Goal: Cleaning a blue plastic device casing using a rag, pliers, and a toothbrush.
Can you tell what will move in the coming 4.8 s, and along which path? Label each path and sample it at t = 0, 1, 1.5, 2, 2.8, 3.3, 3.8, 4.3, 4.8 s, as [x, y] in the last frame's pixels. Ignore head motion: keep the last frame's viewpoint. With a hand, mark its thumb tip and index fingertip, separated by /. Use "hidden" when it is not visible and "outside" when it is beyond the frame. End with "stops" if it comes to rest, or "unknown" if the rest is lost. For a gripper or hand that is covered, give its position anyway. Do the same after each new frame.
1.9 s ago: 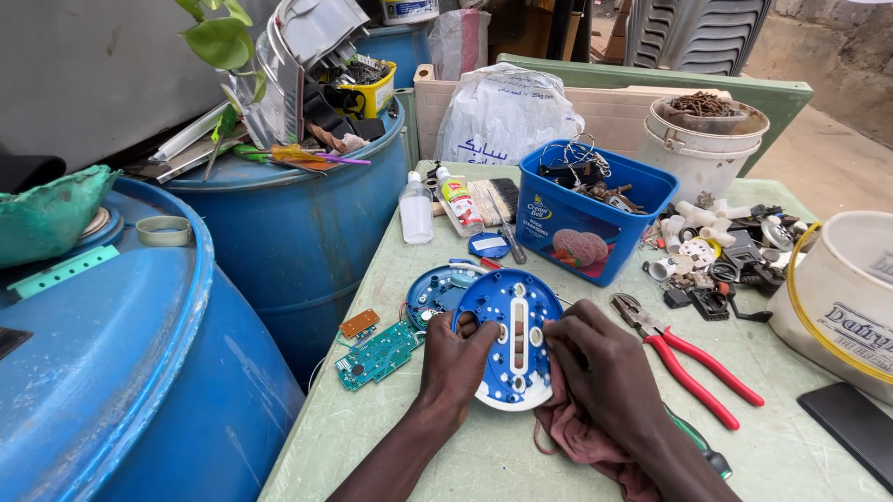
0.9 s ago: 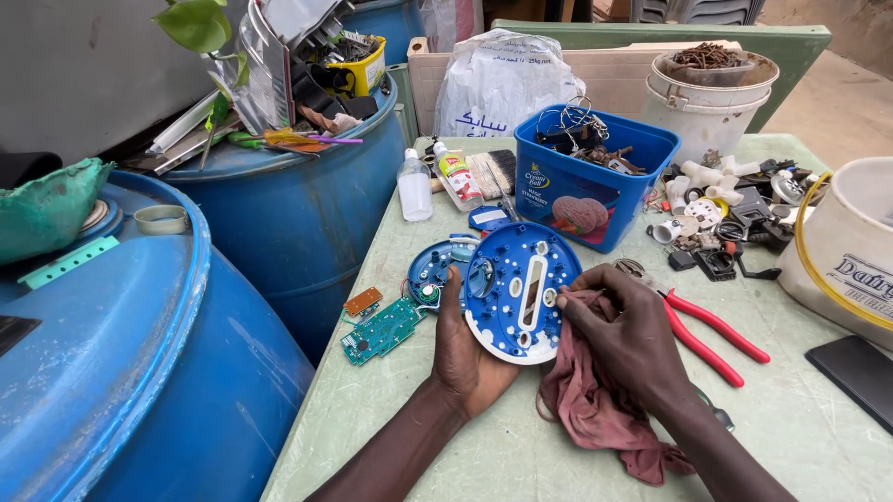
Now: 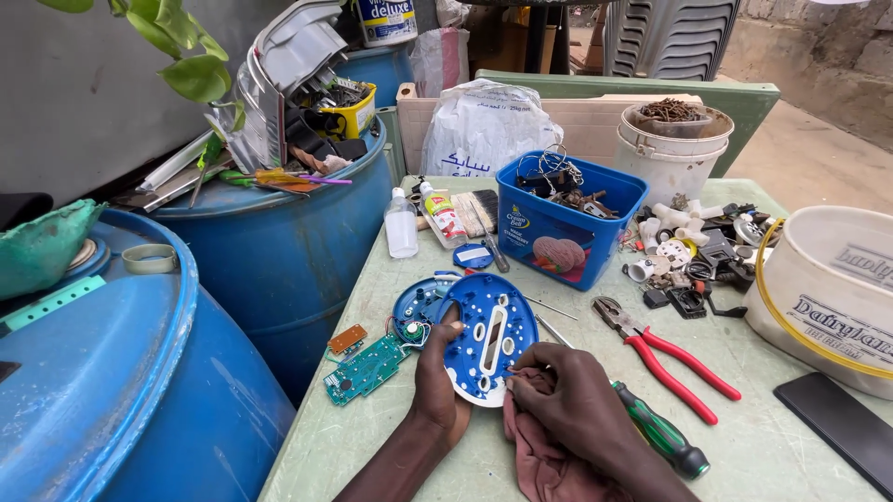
blue round casing with white rim: [488, 339] hidden hidden [502, 322] [475, 316] [516, 328] [505, 334] [498, 334] [489, 332]
dusty pink rag: [547, 463] hidden hidden hidden [648, 444] stops
purple toothbrush: [322, 180] [322, 180] [328, 170] [358, 168] [549, 308] [573, 301] [571, 293] [562, 360] [551, 361]
right hand: [512, 381]/[513, 384] [349, 190]/[349, 186] [353, 176]/[361, 187] [404, 176]/[411, 188] [573, 342]/[567, 346] [556, 327]/[546, 331] [588, 315]/[577, 326] [591, 347]/[576, 342] [580, 354]/[577, 350]

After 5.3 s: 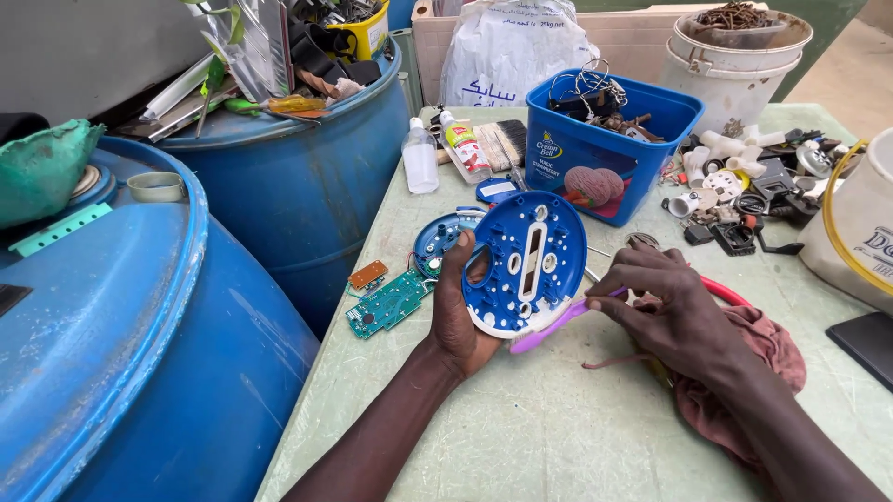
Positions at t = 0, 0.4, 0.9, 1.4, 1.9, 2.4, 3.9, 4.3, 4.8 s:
blue round casing with white rim: [526, 264] [505, 249] [500, 251] [495, 246] [478, 245] [470, 243] [491, 254] [491, 257] [529, 272]
purple toothbrush: [569, 315] [583, 294] [559, 303] [541, 310] [520, 310] [490, 323] [504, 295] [523, 276] [539, 262]
left hand: [465, 235]/[520, 221] [435, 226]/[498, 208] [428, 234]/[493, 211] [423, 239]/[476, 214] [413, 238]/[458, 211] [404, 235]/[449, 212] [425, 237]/[489, 213] [424, 237]/[484, 216] [462, 238]/[525, 230]
right hand: [595, 303]/[593, 303] [606, 286]/[603, 285] [582, 294]/[578, 294] [561, 310]/[560, 317] [541, 325]/[545, 328] [517, 338]/[536, 356] [529, 320]/[541, 323] [546, 308]/[552, 319] [568, 278]/[565, 277]

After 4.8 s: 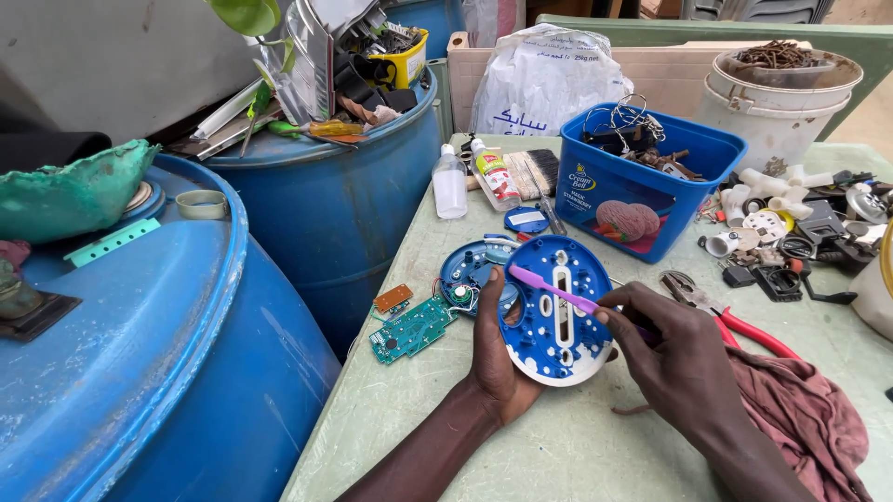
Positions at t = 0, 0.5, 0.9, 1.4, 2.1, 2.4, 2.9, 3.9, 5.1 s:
blue round casing with white rim: [558, 308] [552, 309] [566, 324] [562, 324] [569, 328] [562, 315] [525, 296] [470, 271] [485, 280]
purple toothbrush: [569, 297] [604, 284] [609, 281] [611, 277] [629, 279] [630, 287] [609, 306] [527, 353] [546, 363]
left hand: [492, 270]/[555, 263] [493, 267]/[564, 264] [513, 270]/[584, 277] [516, 273]/[586, 281] [522, 272]/[596, 287] [501, 268]/[575, 266] [467, 261]/[530, 247] [435, 273]/[456, 241] [433, 269]/[469, 234]
right hand: [600, 317]/[595, 315] [636, 307]/[628, 300] [635, 293]/[633, 288] [637, 293]/[637, 290] [650, 290]/[649, 284] [653, 302]/[649, 304] [636, 323]/[641, 339] [546, 384]/[568, 404] [560, 387]/[573, 401]

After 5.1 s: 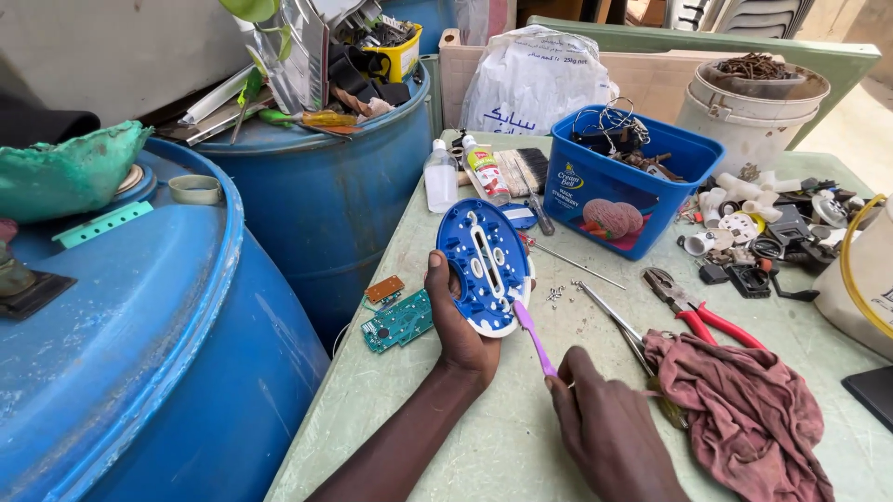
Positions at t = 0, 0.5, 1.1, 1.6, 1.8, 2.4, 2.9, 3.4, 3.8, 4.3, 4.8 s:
blue round casing with white rim: [484, 265] [541, 290] [595, 303] [600, 315] [599, 299] [515, 251] [511, 258] [541, 272] [541, 272] [532, 267] [549, 275]
purple toothbrush: [539, 347] [625, 274] [679, 258] [666, 257] [683, 260] [599, 289] [599, 298] [619, 312] [606, 311] [625, 302] [635, 321]
left hand: [436, 252]/[469, 221] [473, 253]/[527, 241] [573, 346]/[606, 302] [573, 341]/[611, 327] [573, 311]/[550, 237] [534, 290]/[509, 244] [529, 291]/[512, 249] [543, 308]/[555, 274] [543, 309]/[555, 273] [532, 306]/[535, 275] [546, 313]/[550, 289]
right hand: [552, 370]/[564, 383] [602, 298]/[607, 302] [646, 298]/[637, 280] [650, 296]/[633, 277] [651, 296]/[649, 281] [616, 315]/[606, 319] [620, 319]/[618, 319] [647, 314]/[646, 303] [634, 312]/[636, 305] [645, 315]/[639, 309] [653, 332]/[647, 326]

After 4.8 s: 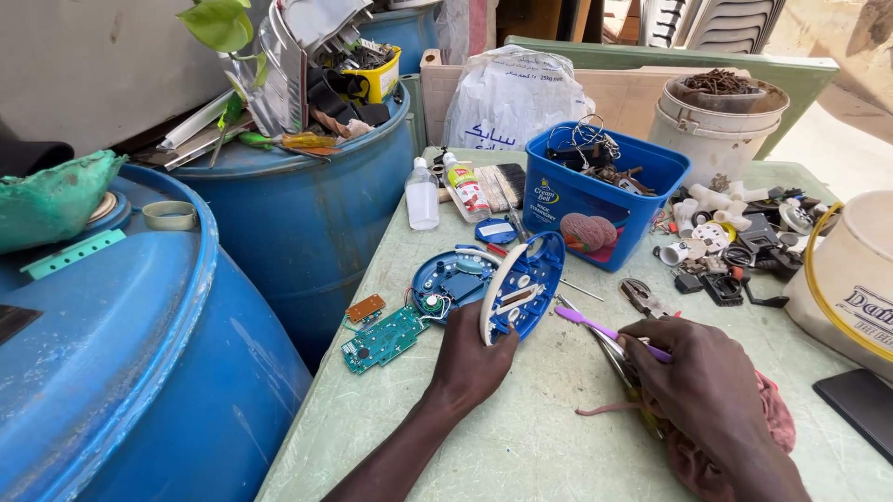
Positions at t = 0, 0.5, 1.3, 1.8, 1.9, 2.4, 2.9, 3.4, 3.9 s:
blue round casing with white rim: [523, 289] [522, 288] [547, 313] [563, 329] [556, 317] [565, 325] [562, 319] [556, 334] [527, 355]
purple toothbrush: [608, 332] [592, 322] [617, 323] [626, 328] [649, 313] [640, 310] [638, 309] [642, 315] [626, 331]
left hand: [521, 327]/[525, 302] [519, 325]/[529, 297] [548, 352]/[545, 304] [557, 367]/[569, 325] [557, 365]/[564, 318] [563, 370]/[566, 319] [556, 363]/[564, 322] [532, 346]/[547, 318] [501, 355]/[479, 346]
right hand: [625, 341]/[621, 336] [615, 335]/[613, 322] [639, 324]/[636, 315] [650, 328]/[648, 324] [656, 324]/[657, 323] [652, 322]/[653, 316] [647, 321]/[651, 319] [661, 316]/[663, 344] [585, 275]/[586, 277]

